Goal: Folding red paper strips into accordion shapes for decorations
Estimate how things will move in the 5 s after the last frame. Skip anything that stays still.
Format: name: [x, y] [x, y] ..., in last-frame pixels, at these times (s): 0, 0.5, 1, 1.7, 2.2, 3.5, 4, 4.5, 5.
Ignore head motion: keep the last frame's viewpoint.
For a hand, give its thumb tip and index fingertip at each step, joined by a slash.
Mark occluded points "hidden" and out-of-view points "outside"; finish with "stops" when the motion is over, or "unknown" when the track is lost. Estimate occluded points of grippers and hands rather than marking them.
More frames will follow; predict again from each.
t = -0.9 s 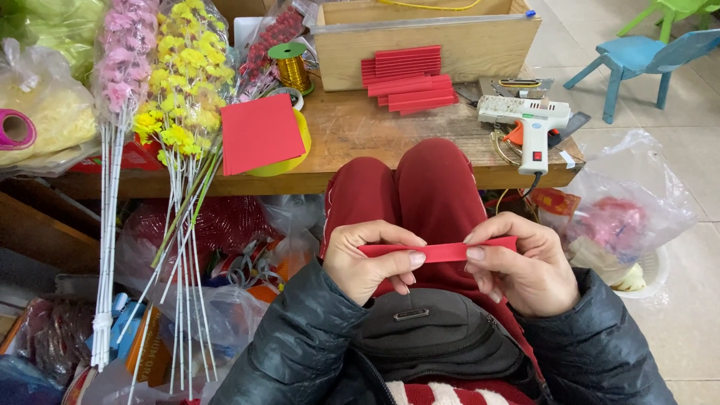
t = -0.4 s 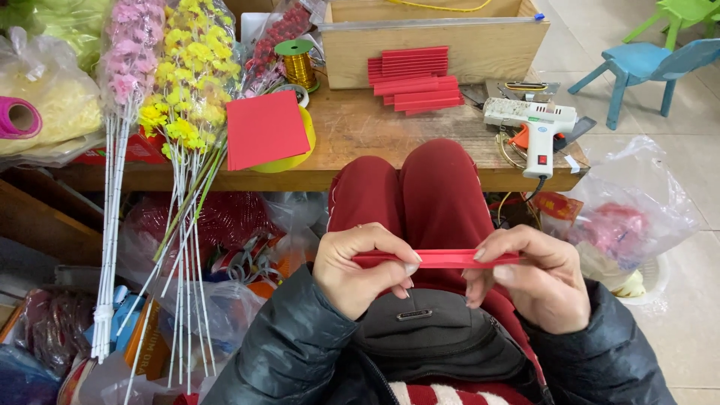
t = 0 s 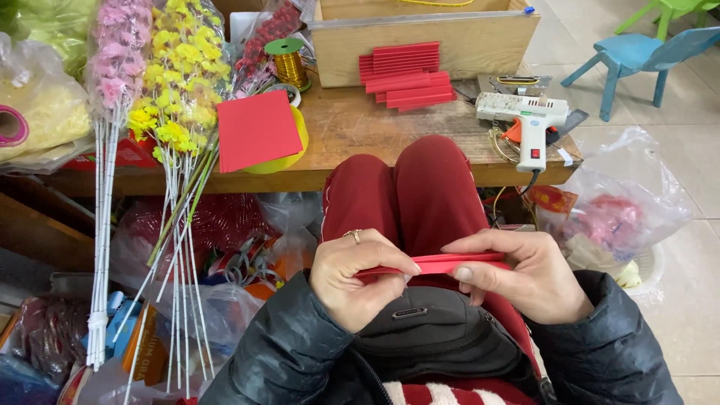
accordion-folded red paper strip: [436, 264] [435, 266] [443, 275] [401, 221] [402, 231] [385, 238] [384, 231] [402, 214] [448, 241]
left hand: [404, 273]/[416, 270] [428, 295]/[416, 238] [432, 282]/[430, 279] [450, 234]/[447, 221] [380, 210]/[391, 203] [349, 188]/[368, 197] [354, 183]/[367, 197] [419, 232]/[419, 218] [441, 264]/[440, 271]
right hand: [459, 272]/[445, 254] [450, 267]/[447, 261] [456, 282]/[446, 274] [453, 252]/[443, 236] [454, 258]/[447, 238] [433, 282]/[413, 277] [422, 286]/[408, 276] [430, 278]/[421, 260] [472, 213]/[473, 223]

